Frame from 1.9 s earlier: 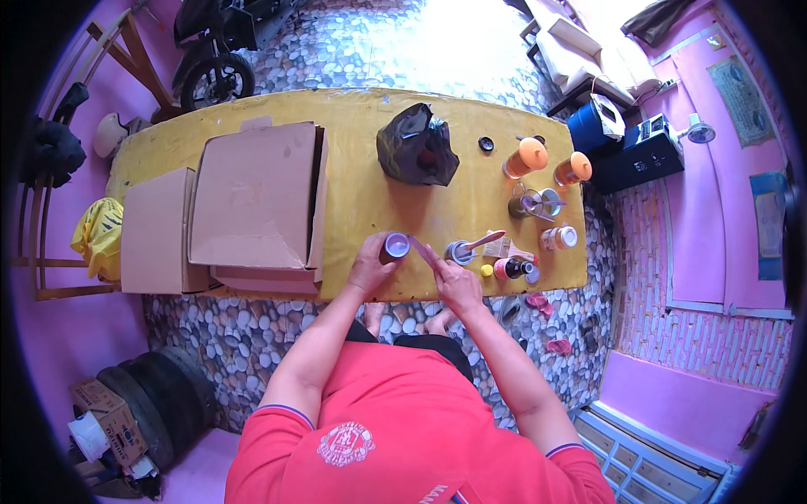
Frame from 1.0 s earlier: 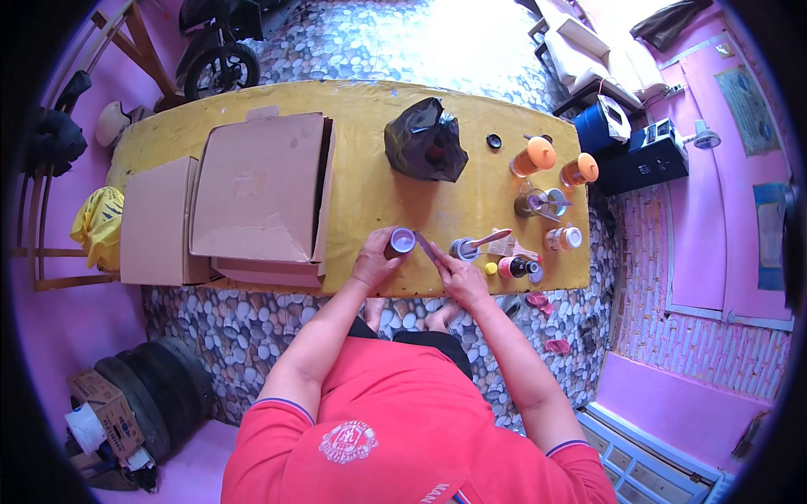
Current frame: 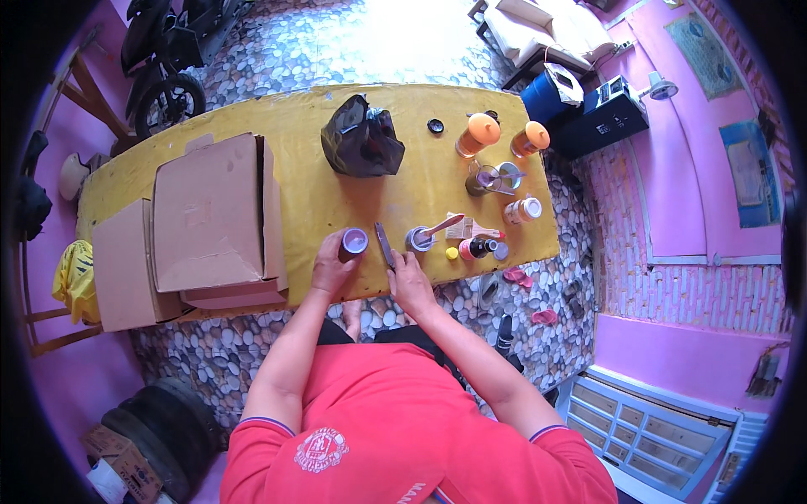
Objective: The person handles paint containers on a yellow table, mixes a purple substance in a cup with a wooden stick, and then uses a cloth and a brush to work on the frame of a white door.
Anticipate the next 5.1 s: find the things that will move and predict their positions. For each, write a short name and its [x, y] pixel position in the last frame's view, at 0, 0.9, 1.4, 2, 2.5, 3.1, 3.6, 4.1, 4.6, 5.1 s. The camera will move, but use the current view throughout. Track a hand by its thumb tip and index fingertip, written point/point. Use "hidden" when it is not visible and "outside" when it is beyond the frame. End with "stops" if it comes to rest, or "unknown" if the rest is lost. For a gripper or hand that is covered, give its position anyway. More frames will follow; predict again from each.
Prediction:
brown glass bottle with pink label: [477, 248] [508, 230] [529, 69] outside outside [430, 55] [407, 99] [408, 100] [418, 91] [418, 91]
right hand: [391, 273]/[397, 252] [521, 222]/[530, 207] [539, 42]/[558, 46] outside outside [431, 42]/[445, 36] [406, 94]/[411, 81] [405, 92]/[416, 79] [410, 263]/[419, 257] [396, 280]/[404, 265]

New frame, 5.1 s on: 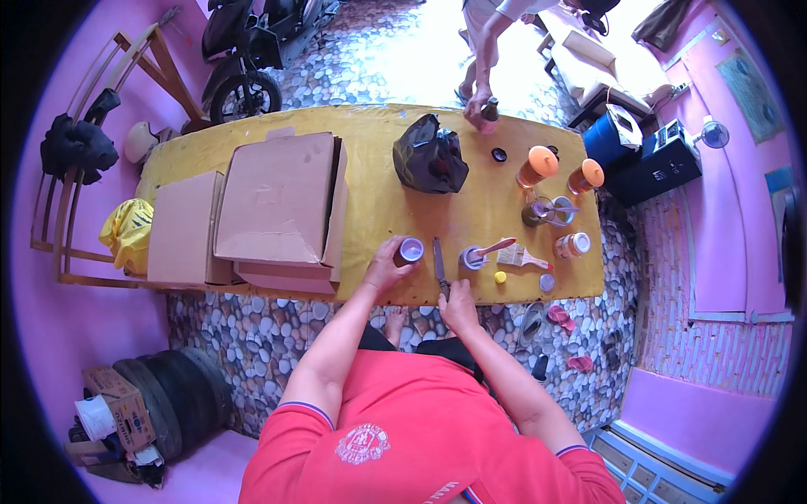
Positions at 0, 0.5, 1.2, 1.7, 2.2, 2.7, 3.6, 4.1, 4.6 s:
metal knife: [440, 273] [441, 260] [430, 250] [430, 248] [429, 249] [431, 249] [428, 248] [458, 268] [453, 273]
right hand: [442, 295]/[452, 283] [443, 270]/[446, 269] [435, 259]/[439, 258] [437, 259]/[440, 258] [433, 254]/[441, 263] [432, 254]/[434, 267] [431, 255]/[438, 257] [458, 281]/[468, 268] [459, 279]/[457, 281]

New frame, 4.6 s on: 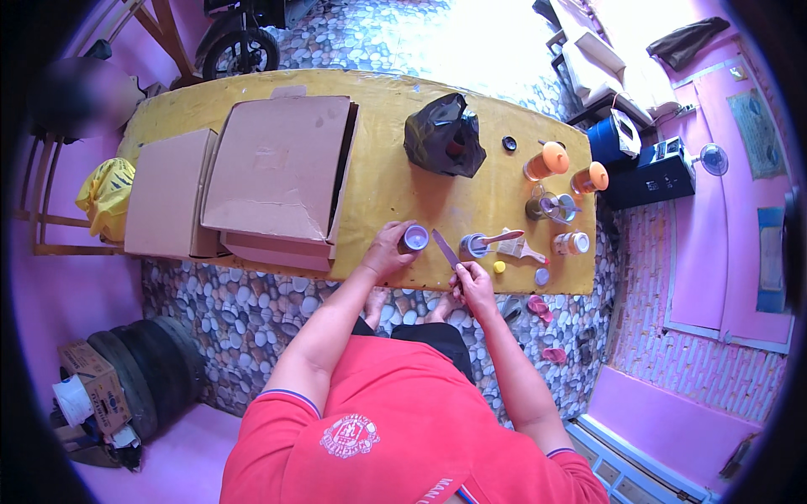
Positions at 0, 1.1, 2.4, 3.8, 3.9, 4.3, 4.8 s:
metal knife: [453, 258] [450, 258] [448, 248] [446, 226] stops
round paint can lid: [416, 237] [416, 237] [414, 235] [392, 250] [390, 249] [396, 242] [416, 231]
left hand: [418, 251]/[414, 223] [420, 251]/[414, 224] [418, 252]/[418, 225] [412, 255]/[398, 206] [410, 253]/[397, 204] [409, 247]/[400, 197] [409, 249]/[394, 200]
right hand: [459, 265]/[455, 266] [455, 259]/[450, 271] [450, 254]/[454, 260] [441, 251]/[449, 229] [432, 256]/[437, 235] [404, 263]/[403, 255] [429, 238]/[426, 239]

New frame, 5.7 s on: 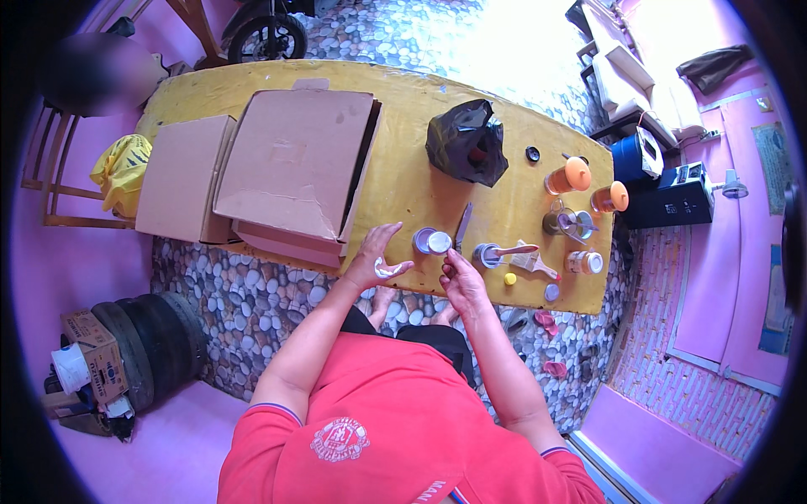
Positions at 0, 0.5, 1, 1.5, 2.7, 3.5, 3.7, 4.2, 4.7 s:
round paint can lid: [439, 242] [441, 268] [437, 274] [441, 272] [441, 272] hidden hidden hidden hidden
left hand: [412, 266]/[401, 223] [410, 265]/[400, 224] [409, 265]/[396, 222] [407, 265]/[399, 222] [570, 425]/[598, 411] [612, 436]/[628, 430] [617, 442]/[631, 438] [618, 478]/[621, 473] [626, 500]/[622, 497]
right hand: [453, 250]/[450, 251] [454, 274]/[450, 274] [443, 280]/[440, 277] [445, 298]/[446, 292] [495, 458]/[492, 455] [532, 482]/[528, 479] [544, 482]/[540, 479] [559, 486]/[556, 483] [553, 494]/[551, 491]

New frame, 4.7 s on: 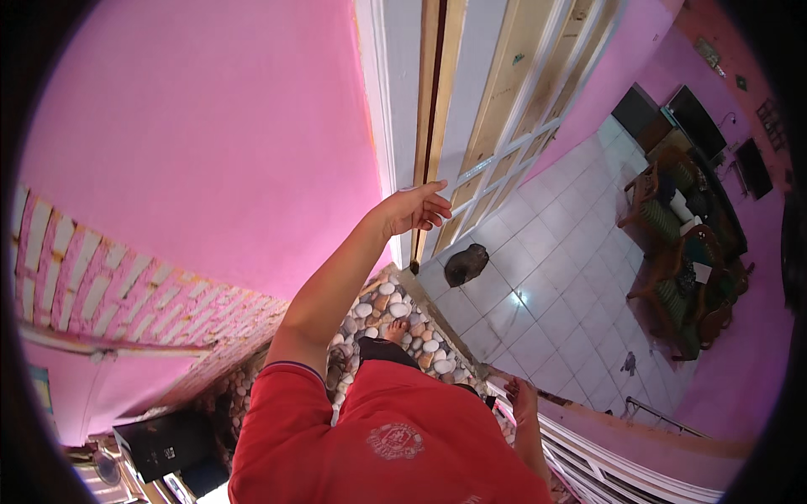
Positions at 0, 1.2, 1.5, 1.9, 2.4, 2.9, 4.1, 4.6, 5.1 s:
left hand: [445, 183]/[445, 209] [419, 207]/[414, 241] [417, 209]/[407, 236] [424, 204]/[425, 238] [417, 220]/[392, 245] [384, 163]/[367, 175] [337, 103]/[340, 110] [400, 85]/[373, 127] [330, 222]/[329, 246]
right hand: [518, 377]/[515, 377] [502, 327]/[496, 329] [503, 331]/[497, 332] [503, 330]/[497, 331] [515, 349]/[510, 350] [507, 319]/[503, 320] [520, 289]/[517, 293] [508, 285]/[503, 288] [506, 253]/[507, 259]

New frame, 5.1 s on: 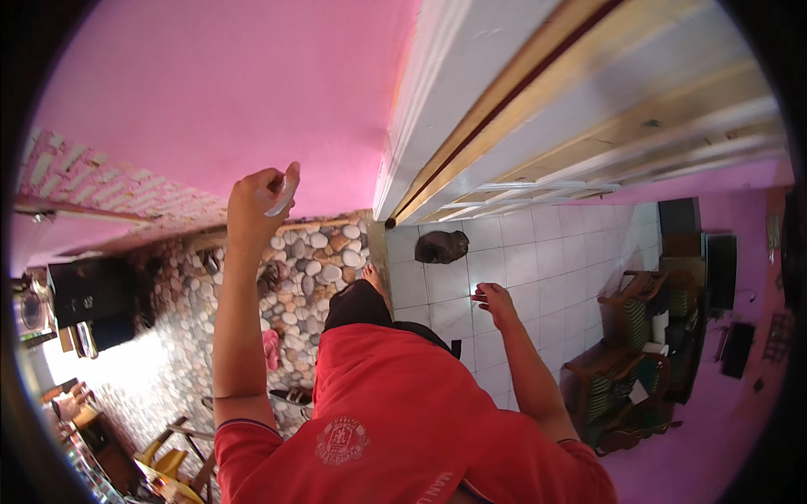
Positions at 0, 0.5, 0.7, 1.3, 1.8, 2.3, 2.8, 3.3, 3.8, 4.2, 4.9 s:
dirty brown cloth: [441, 247] [441, 247] [441, 247] [441, 247] [443, 248] [464, 256] [531, 259] [521, 255] [518, 287] [555, 282] [541, 287]
left hand: [296, 168]/[285, 193] [294, 256]/[299, 266] [316, 297]/[317, 295] [441, 301]/[440, 300] [437, 308]/[435, 307] [449, 296]/[442, 294] [476, 240]/[473, 231] [487, 260]/[495, 255] [436, 301]/[434, 302] [546, 275]/[538, 265] [529, 276]/[527, 271]
right hand: [483, 283]/[479, 287] [464, 253]/[468, 252] [459, 247]/[459, 242] [453, 263]/[453, 258] [437, 246]/[436, 242] [485, 235]/[472, 236] [575, 233]/[560, 235] [536, 254]/[535, 240] [572, 253]/[562, 246] [566, 260]/[559, 253] [554, 261]/[544, 261]

